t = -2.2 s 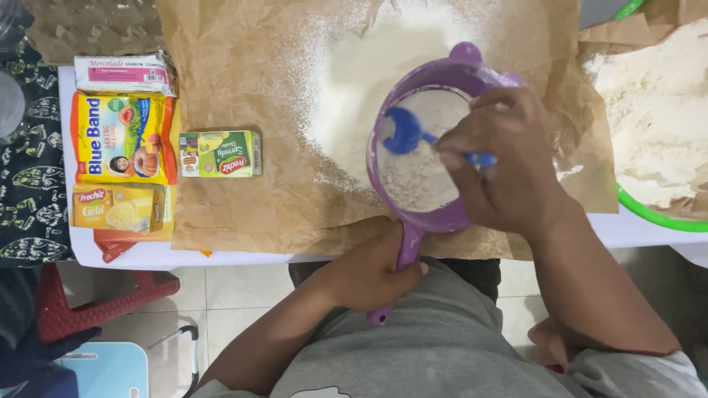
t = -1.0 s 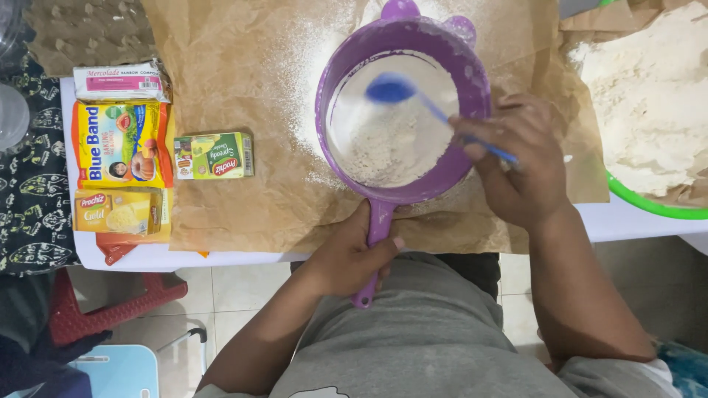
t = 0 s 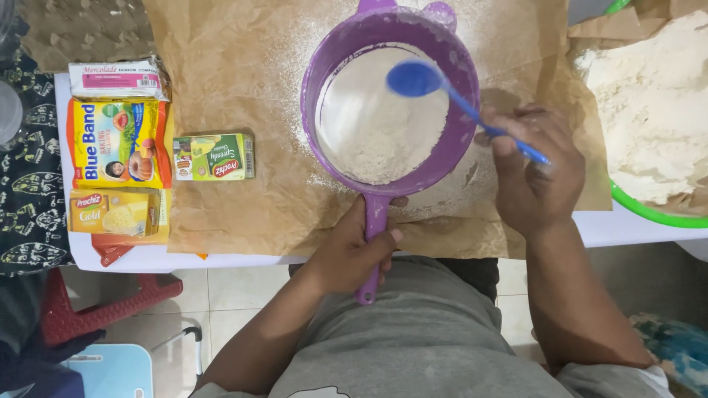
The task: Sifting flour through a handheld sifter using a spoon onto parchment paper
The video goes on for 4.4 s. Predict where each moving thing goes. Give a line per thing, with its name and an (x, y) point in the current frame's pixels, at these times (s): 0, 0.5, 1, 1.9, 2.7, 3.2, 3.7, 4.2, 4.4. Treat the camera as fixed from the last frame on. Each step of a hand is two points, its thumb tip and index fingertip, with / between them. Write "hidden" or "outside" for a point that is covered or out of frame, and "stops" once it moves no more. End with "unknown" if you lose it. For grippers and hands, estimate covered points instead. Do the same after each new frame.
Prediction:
purple handheld sifter: (388, 111) (377, 110) (375, 114) (385, 116) (374, 112) (373, 116) (394, 129) (404, 135) (401, 135)
blue plastic spoon: (464, 106) (437, 125) (439, 105) (416, 151) (441, 136) (447, 163) (411, 181) (426, 139) (461, 116)
left hand: (398, 233)/(401, 203) (394, 231)/(398, 199) (392, 236)/(394, 204) (396, 241)/(399, 208) (396, 234)/(396, 202) (404, 238)/(399, 223) (424, 246)/(410, 233) (417, 252)/(411, 234) (414, 254)/(408, 233)
right hand: (494, 141)/(485, 128) (467, 153)/(453, 139) (460, 141)/(449, 129) (456, 170)/(442, 153) (471, 168)/(459, 160) (471, 190)/(452, 180) (460, 172)/(423, 181) (481, 111)/(448, 124) (520, 98)/(489, 105)

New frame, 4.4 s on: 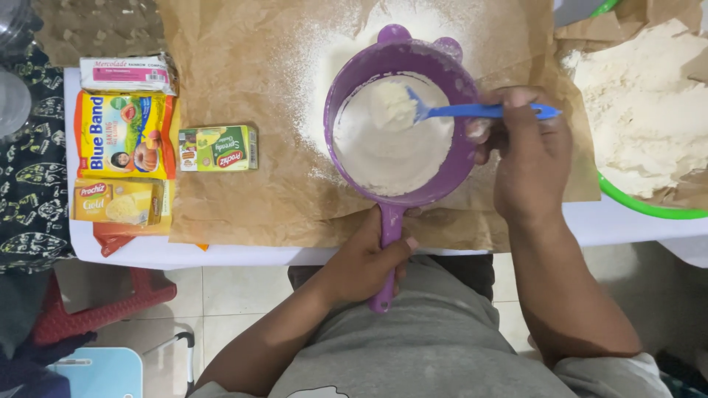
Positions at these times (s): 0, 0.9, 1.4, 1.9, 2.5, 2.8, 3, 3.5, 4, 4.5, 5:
purple handheld sifter: (400, 129) (393, 120) (393, 119) (396, 121) (398, 119) (396, 114) (397, 114) (386, 106) (405, 114) (392, 113) (383, 118)
blue plastic spoon: (457, 111) (448, 100) (452, 101) (452, 98) (453, 99) (458, 95) (464, 92) (464, 89) (403, 122) (413, 132) (408, 136)
left hand: (412, 244)/(406, 225) (405, 234)/(402, 208) (406, 230)/(405, 201) (409, 231)/(409, 204) (408, 232)/(407, 203) (408, 231)/(409, 202) (408, 231)/(409, 202) (403, 225)/(404, 197) (412, 237)/(402, 221) (403, 234)/(397, 219) (399, 230)/(390, 214)
right hand: (512, 92)/(484, 100) (497, 79)/(484, 102) (505, 76)/(495, 95) (503, 81)/(496, 95) (506, 83)/(496, 96) (512, 85)/(504, 95) (517, 87)/(507, 91) (505, 112)/(491, 113) (437, 151)/(425, 139) (448, 151)/(434, 139) (447, 158)/(425, 147)

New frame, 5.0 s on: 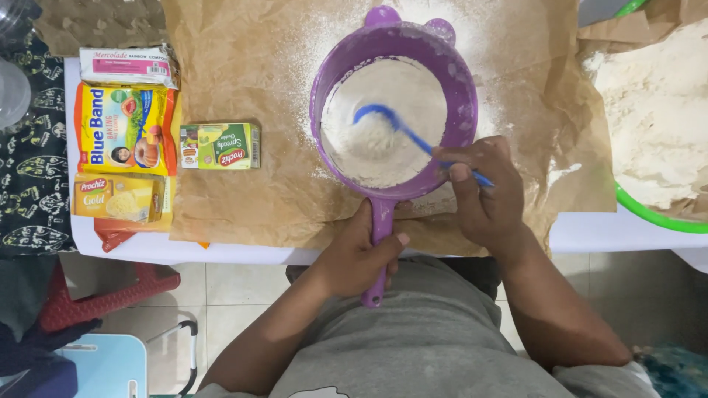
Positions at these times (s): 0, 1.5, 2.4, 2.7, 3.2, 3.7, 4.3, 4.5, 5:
purple handheld sifter: (392, 119) (400, 121) (397, 121) (396, 121) (404, 124) (404, 127) (417, 133) (418, 135) (384, 118)
blue plastic spoon: (418, 140) (419, 153) (449, 144) (458, 151) (447, 121) (450, 138) (434, 136) (428, 127) (445, 124)
left hand: (404, 237)/(396, 219) (402, 242)/(400, 212) (398, 242)/(397, 214) (396, 244)/(395, 217) (401, 248)/(396, 226) (399, 249)/(396, 229) (404, 258)/(404, 239) (404, 260)/(402, 242) (393, 239)/(395, 209)
right hand: (459, 165)/(435, 151) (459, 150)/(455, 138) (489, 129)/(480, 131) (499, 131)/(491, 129) (487, 126)/(484, 119) (489, 129)/(484, 126) (471, 127)/(472, 128) (466, 125)/(472, 122) (483, 126)/(482, 121)

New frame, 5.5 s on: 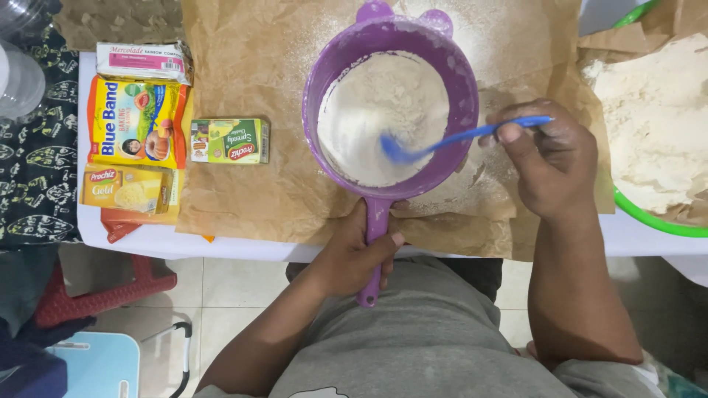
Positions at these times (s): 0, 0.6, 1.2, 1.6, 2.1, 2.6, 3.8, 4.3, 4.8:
purple handheld sifter: (388, 116) (404, 127) (408, 129) (397, 124) (396, 121) (379, 113) (428, 147) (419, 137) (402, 129)
blue plastic spoon: (460, 136) (437, 137) (466, 127) (470, 123) (473, 108) (482, 123) (477, 105) (471, 115) (458, 113)
left hand: (401, 236)/(402, 207) (407, 250)/(407, 222) (405, 250)/(402, 234) (402, 242)/(400, 214) (403, 238)/(403, 210) (402, 233)/(396, 213) (417, 268)/(395, 263) (414, 255)/(410, 230) (407, 244)/(405, 212)
right hand: (503, 123)/(496, 123) (480, 119)/(474, 123) (509, 116)/(510, 109) (500, 134)/(494, 128) (504, 137)/(487, 128) (519, 129)/(521, 127) (518, 96)/(513, 102) (522, 115)/(510, 109) (490, 154)/(478, 160)

